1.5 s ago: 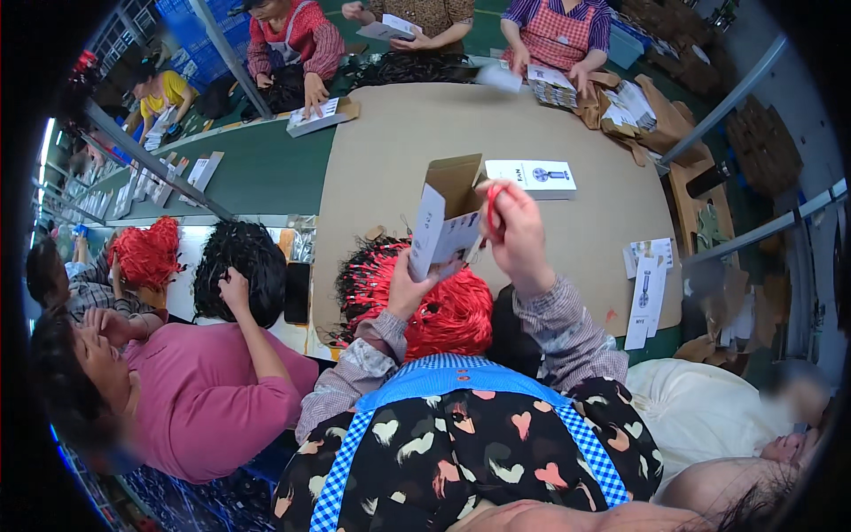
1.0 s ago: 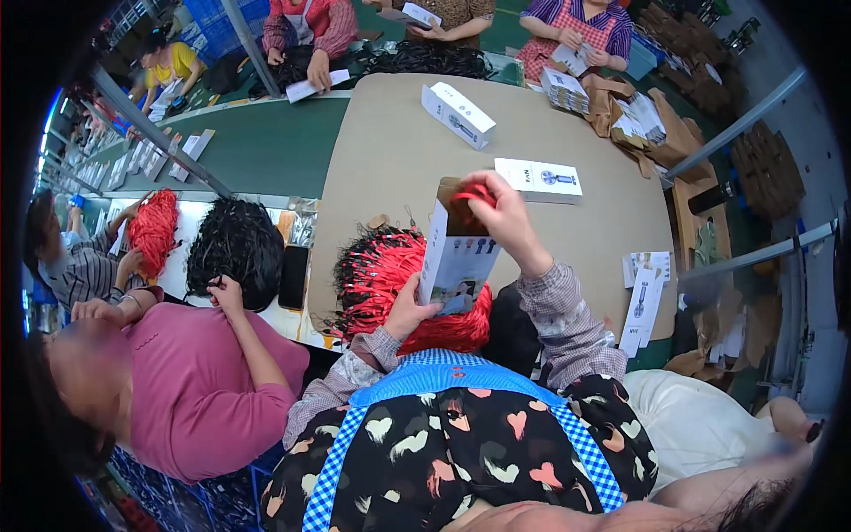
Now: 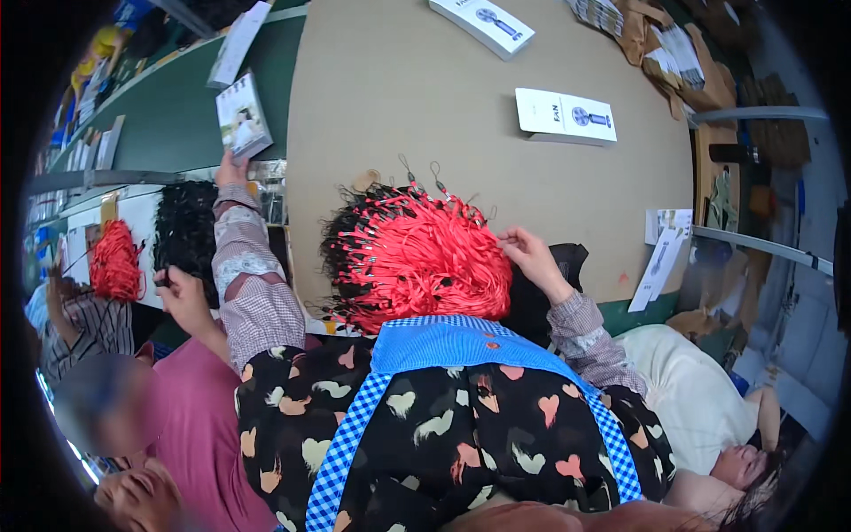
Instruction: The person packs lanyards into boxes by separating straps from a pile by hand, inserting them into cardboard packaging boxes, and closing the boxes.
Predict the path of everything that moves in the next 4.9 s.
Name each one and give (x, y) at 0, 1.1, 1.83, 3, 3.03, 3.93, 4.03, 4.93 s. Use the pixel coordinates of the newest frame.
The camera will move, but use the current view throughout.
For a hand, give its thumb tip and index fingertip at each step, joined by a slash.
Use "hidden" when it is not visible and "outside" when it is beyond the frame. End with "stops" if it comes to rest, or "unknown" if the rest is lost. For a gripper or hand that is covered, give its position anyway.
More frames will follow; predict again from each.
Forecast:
white cardboard fan box: (243, 117) (266, 142) (171, 162) stops
white cardboard fan box: (565, 116) (565, 116) (565, 116) (565, 116) (565, 116) (565, 116) (565, 116) (597, 129)
red lanyard: hidden hidden hidden (561, 260) (558, 255) (528, 238) (518, 225) (568, 149)
left hand: (235, 150)/(234, 150) (249, 187)/(254, 183) (302, 170)/(299, 162) (497, 269)/(508, 272) (497, 265)/(507, 269) (503, 249)/(508, 254) (496, 245)/(504, 248) (461, 229)/(466, 218)
right hand: (505, 246)/(501, 239) (492, 252)/(489, 246) (483, 262)/(485, 258) (638, 251)/(638, 240) (624, 243)/(624, 229) (545, 204)/(539, 208) (531, 181)/(526, 182) (572, 153)/(573, 148)

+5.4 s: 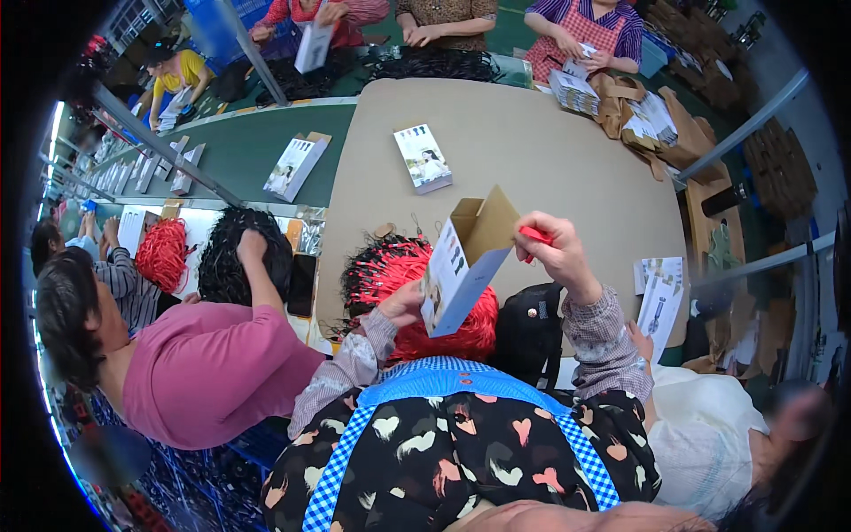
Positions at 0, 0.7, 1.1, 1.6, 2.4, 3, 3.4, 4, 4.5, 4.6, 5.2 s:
white cardboard fan box: (465, 263) (441, 251) (359, 184) (310, 161) (262, 156) stops
white cardboard fan box: hidden hidden hidden hidden hidden hidden (453, 120) (453, 120) (453, 120) (442, 118) (438, 146)
red lanyard: (535, 237) (461, 223) hidden hidden hidden hidden hidden hidden hidden hidden hidden
red lanyard: hidden hidden hidden hidden hidden (519, 273) (469, 279) (480, 269) (483, 161) (477, 148) hidden
left hand: (426, 295)/(443, 276) (411, 292)/(416, 266) (346, 233)/(352, 222) (287, 193)/(288, 193) (365, 246)/(363, 236) (467, 289)/(472, 296) (466, 273)/(468, 283) (474, 282)/(479, 280) (439, 265)/(446, 257) (432, 267)/(438, 260) (418, 261)/(422, 254)
right hand: (520, 235)/(517, 240) (492, 216)/(487, 192) (487, 230)/(484, 222) (469, 273)/(467, 270) (472, 318)/(474, 313) (588, 243)/(585, 239) (451, 293)/(456, 247) (485, 252)/(482, 261) (474, 161)/(480, 158) (471, 154)/(482, 138) (471, 191)/(477, 158)

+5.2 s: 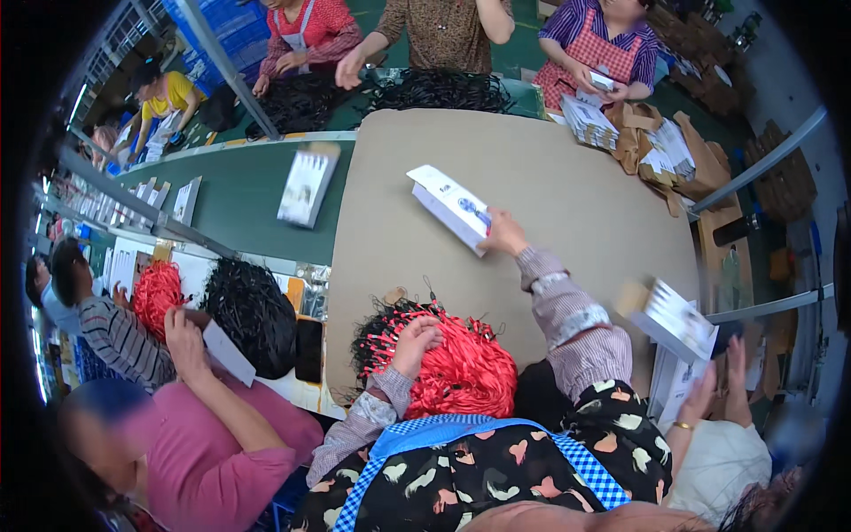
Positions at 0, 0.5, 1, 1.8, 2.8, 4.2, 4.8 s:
white cardboard fan box: (452, 209) (439, 382) (499, 443) (332, 267) (224, 286) stops
red lanyard: hidden hidden hidden hidden hidden (569, 358) (481, 361)
left hand: (432, 330)/(436, 321) (440, 351)/(449, 326) (461, 386)/(454, 353) (339, 281)/(335, 270) (326, 269)/(315, 260) (511, 396)/(518, 388) (477, 350)/(483, 351)
right hand: (485, 245)/(491, 207) (483, 350)/(471, 336) (511, 293)/(507, 294) (491, 325)/(488, 316) (477, 364)/(482, 360) (620, 339)/(616, 335) (481, 377)/(477, 372)

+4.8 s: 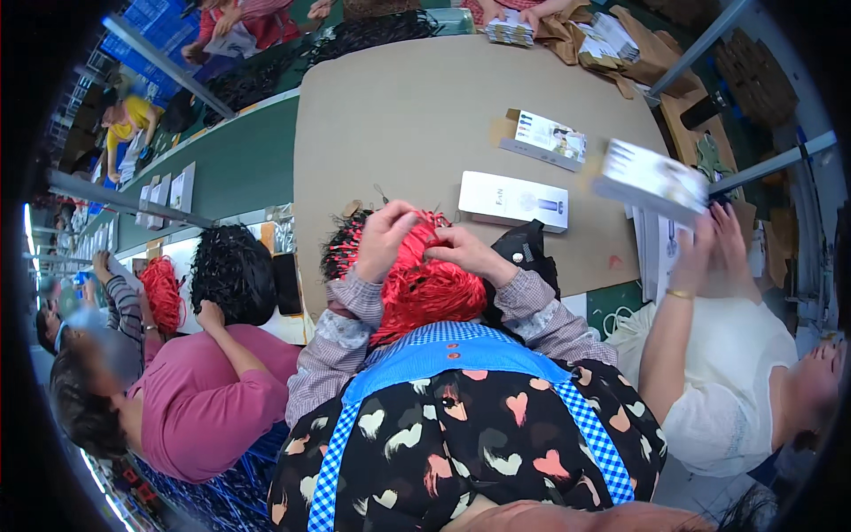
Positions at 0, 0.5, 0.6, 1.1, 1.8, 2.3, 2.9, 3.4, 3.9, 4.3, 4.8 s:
white cardboard fan box: (513, 201) (513, 201) (513, 201) (505, 190) (454, 221) (435, 216) (358, 228) (311, 161) (249, 158) stops
red lanyard: (425, 234) (503, 231) (518, 229) (534, 216) (494, 149) hidden hidden hidden hidden hidden hidden
left hand: (413, 219)/(421, 220) (462, 227)/(465, 225) (461, 213)/(459, 207) (459, 200)/(465, 197) (431, 217)/(435, 211) (415, 215)/(420, 214) (341, 201)/(357, 186) (340, 219)/(336, 204) (257, 203)/(252, 199) (281, 200)/(267, 199) (398, 207)/(399, 182)
right hand: (432, 254)/(429, 251) (521, 208)/(514, 217) (528, 205)/(522, 216) (545, 191)/(537, 207) (516, 103)/(502, 132) (471, 184)/(467, 170) (430, 252)/(410, 235) (388, 200)/(395, 185) (445, 233)/(446, 225) (453, 260)/(454, 256) (458, 237)/(459, 233)

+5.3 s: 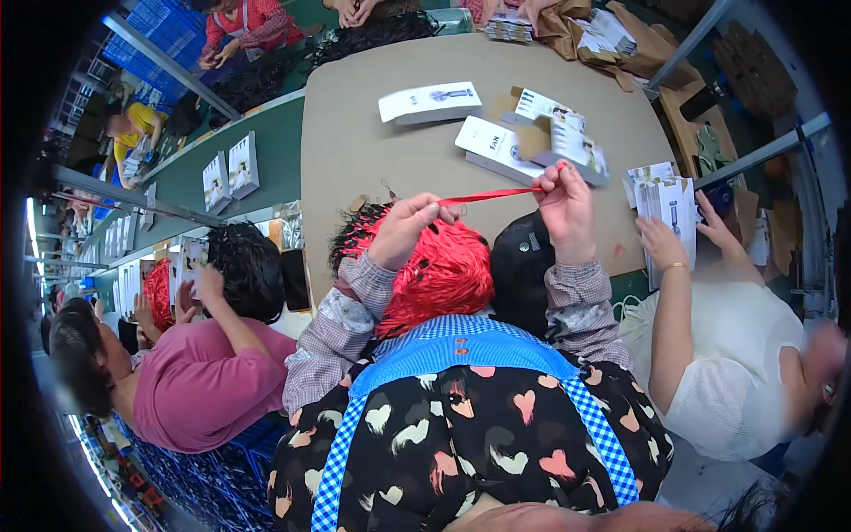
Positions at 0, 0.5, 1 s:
red lanyard: (489, 194) (437, 196) (489, 204)
left hand: (438, 208)/(447, 220) (428, 190)/(441, 193) (473, 221)/(483, 220)
right hand: (565, 168)/(560, 166) (437, 220)/(430, 185) (499, 178)/(492, 189)

